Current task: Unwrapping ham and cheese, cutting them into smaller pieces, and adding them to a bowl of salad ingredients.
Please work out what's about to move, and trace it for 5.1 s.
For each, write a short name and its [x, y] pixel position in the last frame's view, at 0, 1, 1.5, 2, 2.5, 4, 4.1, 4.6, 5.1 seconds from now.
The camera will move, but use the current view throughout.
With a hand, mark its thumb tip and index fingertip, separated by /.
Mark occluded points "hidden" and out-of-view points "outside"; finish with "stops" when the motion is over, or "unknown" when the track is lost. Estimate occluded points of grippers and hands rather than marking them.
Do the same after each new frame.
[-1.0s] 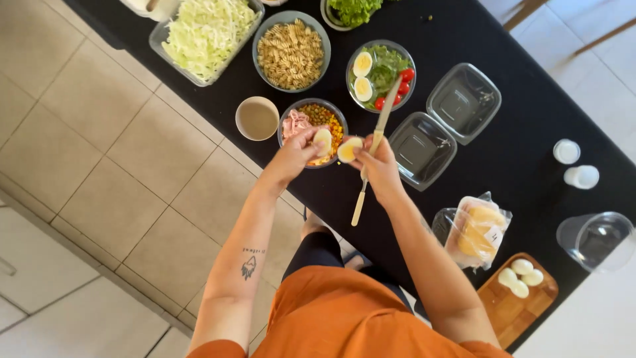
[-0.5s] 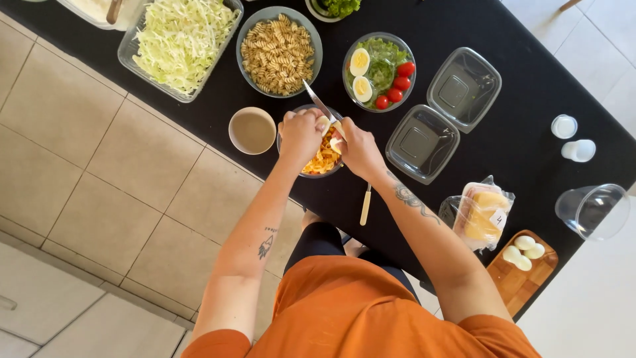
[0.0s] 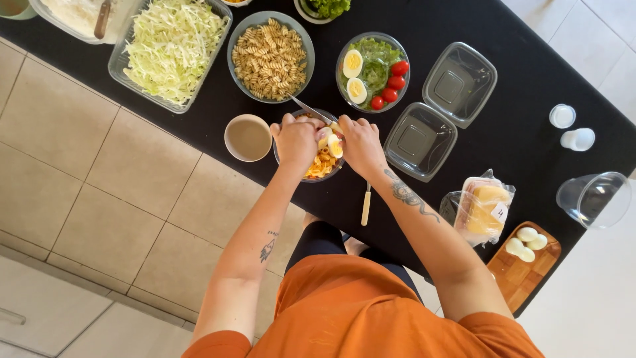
cream-handled knife: [320, 116] [362, 134] [372, 138] [322, 126] [384, 154] [483, 305] [463, 308] [435, 303] [418, 222]
left hand: [326, 133]/[324, 129] [337, 163]/[345, 133] [336, 163]/[343, 137] [319, 150]/[321, 134] [299, 153]/[301, 143] [334, 316]/[331, 330] [335, 318]/[326, 325] [322, 290]/[314, 276] [277, 323]/[277, 317]
right hand: [344, 146]/[344, 135] [355, 161]/[365, 157] [361, 163]/[373, 163] [334, 164]/[344, 146] [372, 181]/[387, 178] [477, 329]/[478, 330] [466, 333]/[467, 333] [464, 316]/[467, 309] [419, 249]/[433, 237]

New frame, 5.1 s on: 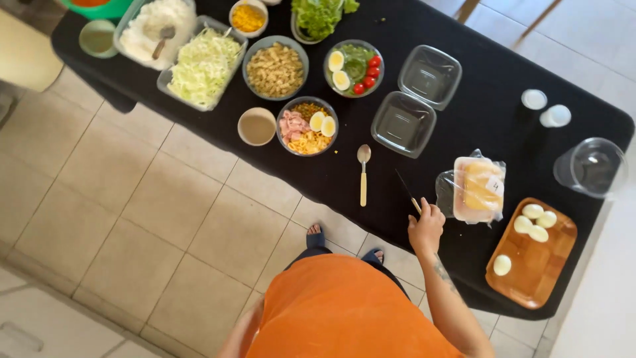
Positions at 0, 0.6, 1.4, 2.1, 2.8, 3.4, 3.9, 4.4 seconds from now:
plastic-wrapped ham and cheese pack: [479, 189] [479, 189] [479, 189] [480, 187] [483, 187] [490, 180] [490, 184] [469, 187]
left hand: [280, 308]/[281, 311] [292, 253]/[287, 259] [481, 193]/[477, 191] [503, 147]/[496, 149] [514, 150]/[506, 140] [488, 188]/[480, 174] [341, 290]/[335, 297] outside
right hand: [413, 217]/[423, 201] [408, 318]/[395, 326] [498, 232]/[506, 228] [492, 215]/[499, 217] [499, 216]/[497, 213] [506, 208]/[512, 204] [452, 214]/[453, 206] [409, 216]/[416, 204]

